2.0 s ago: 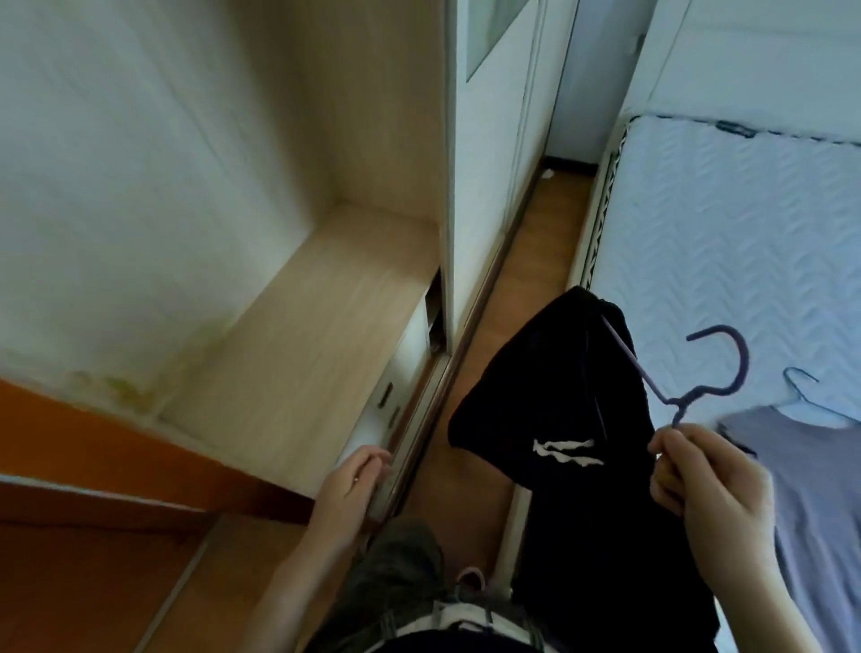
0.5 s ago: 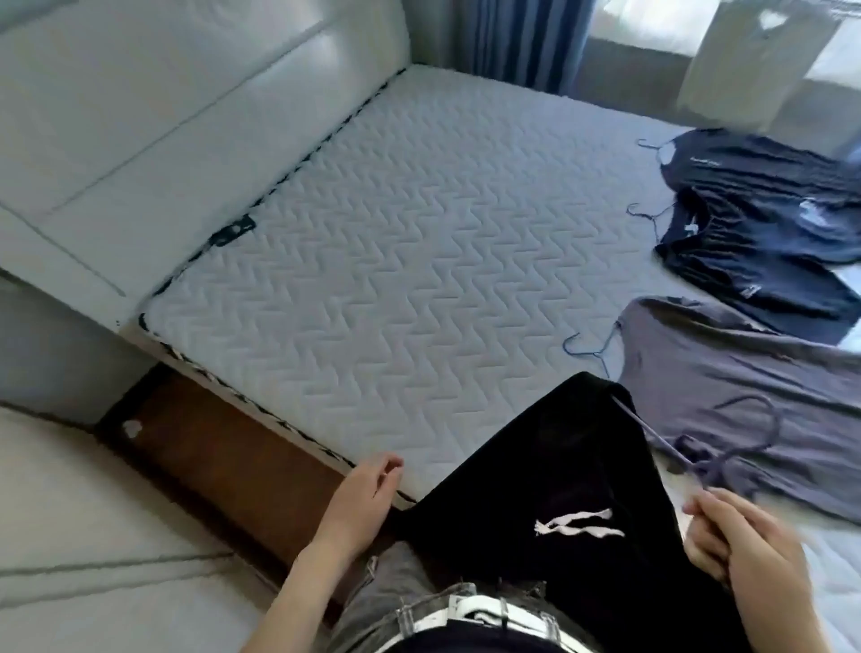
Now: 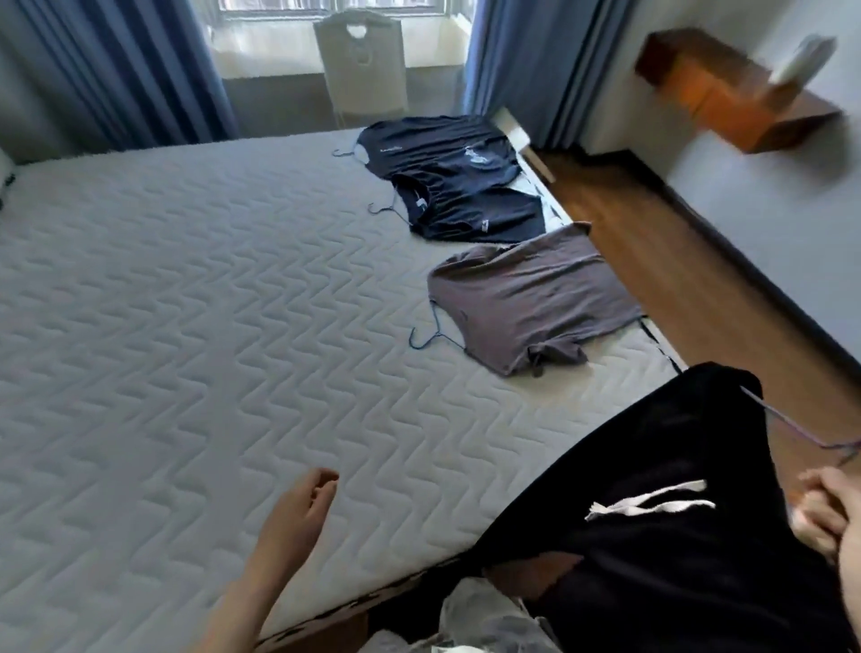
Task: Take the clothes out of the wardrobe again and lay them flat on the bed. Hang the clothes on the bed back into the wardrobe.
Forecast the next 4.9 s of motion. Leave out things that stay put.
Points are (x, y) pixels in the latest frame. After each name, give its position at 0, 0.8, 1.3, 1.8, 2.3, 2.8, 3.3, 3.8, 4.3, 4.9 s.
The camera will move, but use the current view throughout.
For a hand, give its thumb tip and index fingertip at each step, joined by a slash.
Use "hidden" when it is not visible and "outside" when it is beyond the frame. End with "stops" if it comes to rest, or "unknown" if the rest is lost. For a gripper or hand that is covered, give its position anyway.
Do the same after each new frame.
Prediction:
black trousers on purple hanger: (532, 463) (509, 451) (423, 440) (394, 411) (393, 417) (381, 411) stops
left hand: (333, 486)/(341, 485) (259, 419)/(262, 421) (211, 406)/(205, 399) (209, 410)/(204, 398) (209, 410)/(204, 396) (182, 388)/(190, 381) (204, 602)/(227, 603) (330, 550)/(345, 559) (558, 467)/(571, 479) (683, 415)/(696, 428)

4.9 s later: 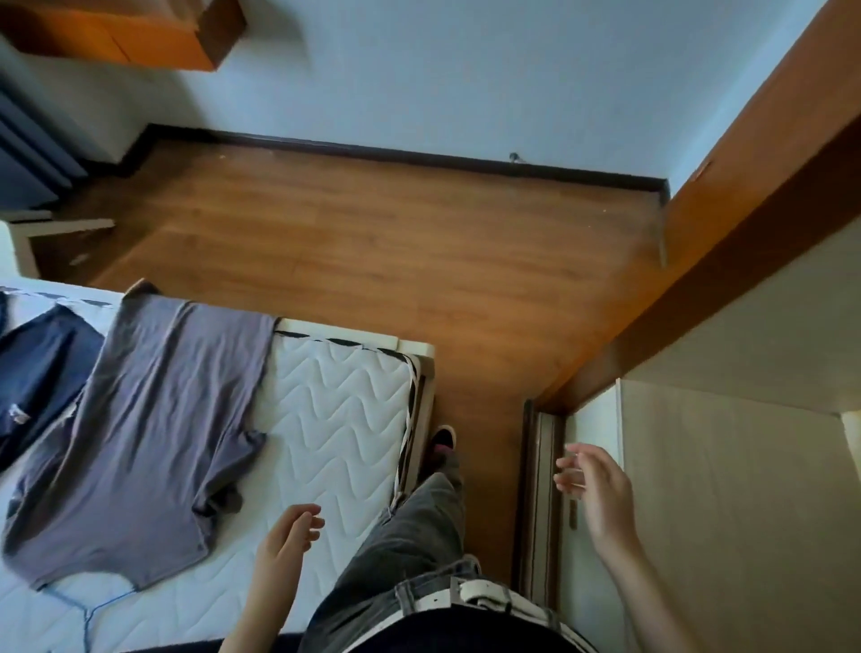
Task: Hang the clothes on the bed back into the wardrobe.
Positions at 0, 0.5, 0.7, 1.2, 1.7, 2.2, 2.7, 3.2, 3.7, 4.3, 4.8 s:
grey-purple T-shirt on blue hanger: (141, 438) (141, 438) (141, 438) (141, 438) (141, 438) (141, 438) (141, 438) (141, 438) (141, 438) (144, 475) (38, 421)
left hand: (306, 521)/(325, 520) (377, 241)/(387, 245) (393, 194)/(405, 195) (361, 197)/(368, 195) (251, 182)/(258, 180) (183, 209)/(182, 203) (171, 224)/(163, 221) (75, 377)/(78, 375) (109, 561)/(111, 591) (89, 582)/(104, 568) outside
right hand: (580, 457)/(561, 455) (554, 242)/(541, 245) (547, 182)/(536, 187) (418, 92)/(414, 100) (304, 88)/(304, 97) (144, 98)/(147, 106) (21, 179)/(28, 184) outside (43, 475)/(24, 502) (46, 477)/(28, 501) outside

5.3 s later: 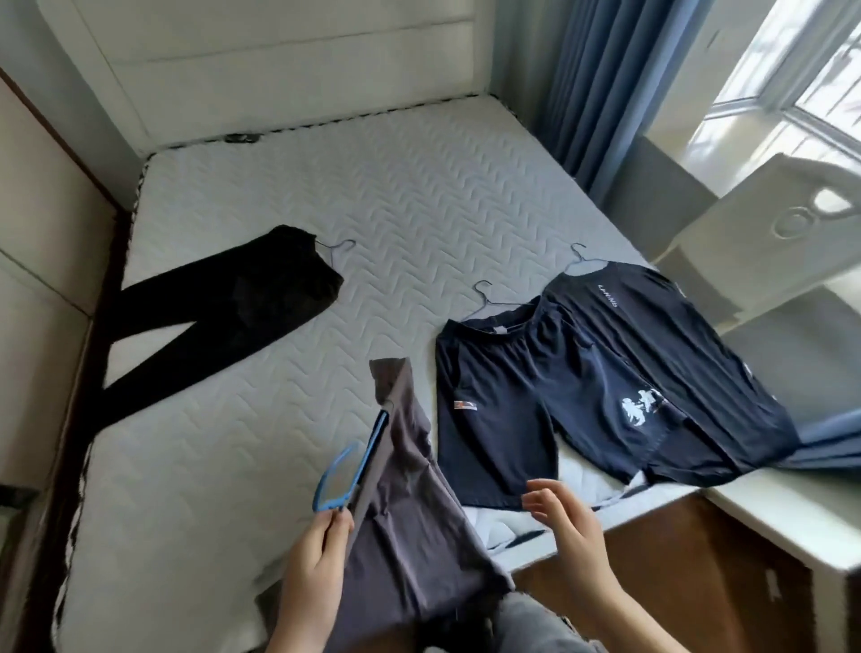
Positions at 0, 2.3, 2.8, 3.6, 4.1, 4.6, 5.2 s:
grey-purple T-shirt on blue hanger: (404, 518) hidden hidden (853, 509) outside outside outside
black T-shirt on blue hanger: (679, 364) (679, 364) (820, 377) outside outside outside outside

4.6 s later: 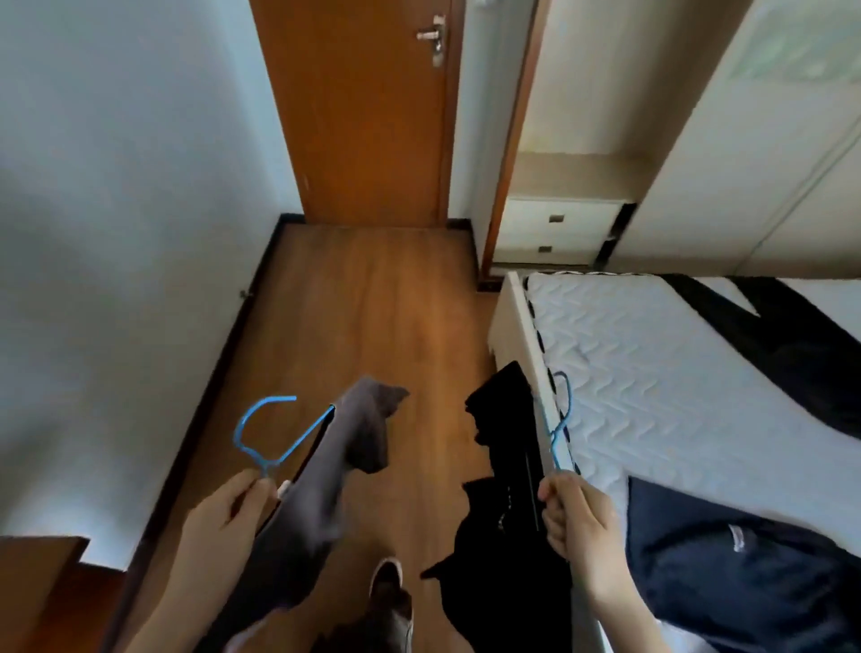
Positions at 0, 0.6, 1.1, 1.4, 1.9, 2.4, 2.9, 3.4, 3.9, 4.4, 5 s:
grey-purple T-shirt on blue hanger: (303, 505) (256, 338) (334, 187) (373, 155) (437, 128) (534, 106) (642, 15) outside outside outside outside
black T-shirt on blue hanger: (504, 525) (443, 316) (465, 214) (482, 175) (519, 142) (574, 110) (679, 14) outside outside outside outside
left hand: (273, 483)/(276, 488) (249, 285)/(255, 295) (321, 167)/(324, 172) (361, 133)/(366, 134) (452, 103)/(447, 103) (552, 53)/(548, 58) outside outside outside outside outside
right hand: (554, 483)/(545, 502) (475, 276)/(473, 278) (488, 180)/(483, 179) (504, 145)/(499, 140) (542, 108)/(534, 104) (612, 59)/(603, 55) outside outside outside outside outside

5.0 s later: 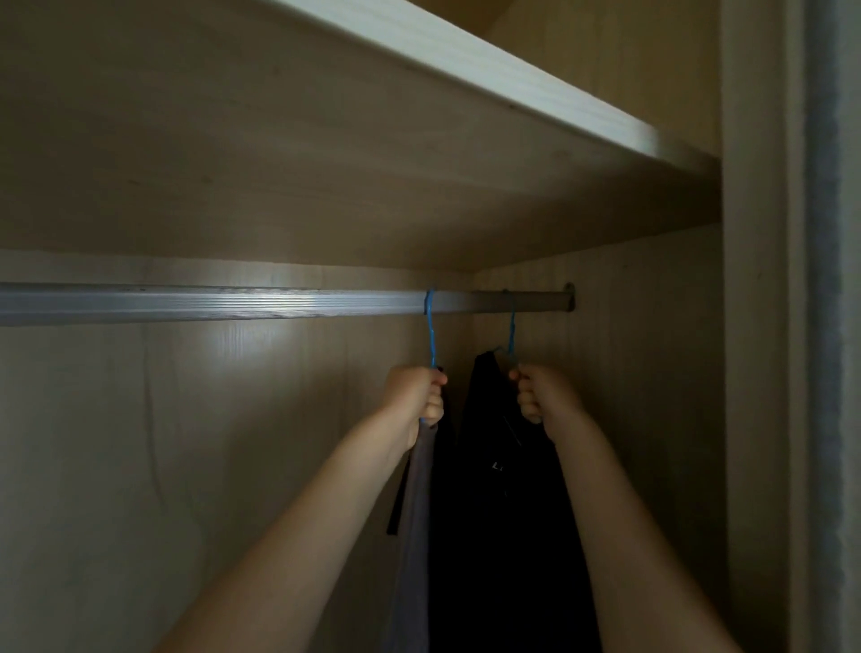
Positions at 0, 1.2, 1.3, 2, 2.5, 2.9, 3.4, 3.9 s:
grey-purple T-shirt on blue hanger: (414, 552) outside outside outside hidden hidden hidden hidden
black T-shirt on blue hanger: (511, 525) (571, 642) (571, 642) (571, 642) hidden hidden hidden hidden
left hand: (436, 383)/(440, 382) outside outside outside unknown
right hand: (520, 367)/(513, 379) outside outside unknown

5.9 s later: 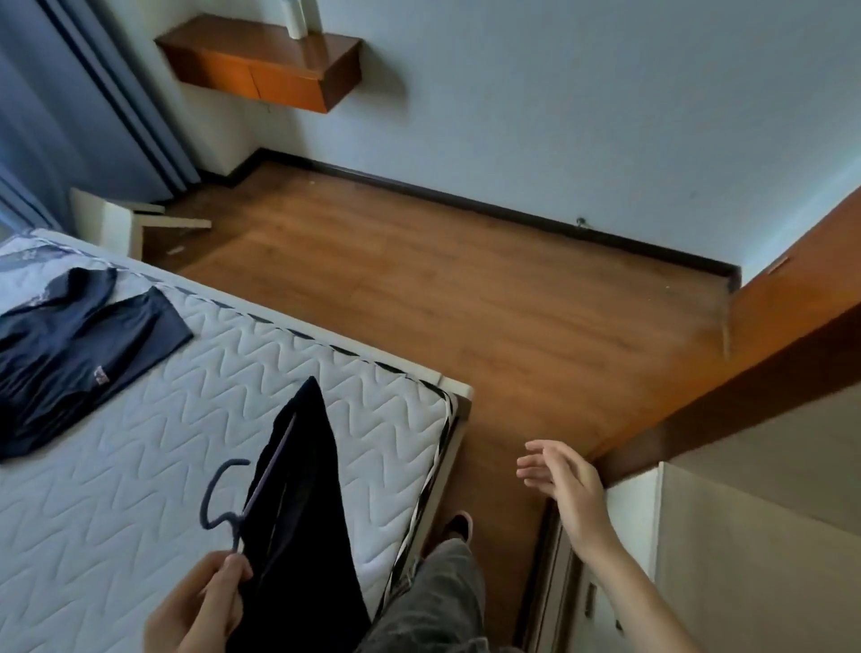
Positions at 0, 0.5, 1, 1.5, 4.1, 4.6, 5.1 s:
black trousers on purple hanger: (303, 539) (427, 322) (444, 238) (384, 230) hidden hidden hidden
left hand: (249, 562)/(256, 593) (426, 224)/(428, 239) (432, 160)/(444, 165) (354, 153)/(369, 158) unknown
right hand: (546, 451)/(524, 453) (612, 271)/(594, 278) (553, 142)/(543, 150) (412, 120)/(409, 130) unknown

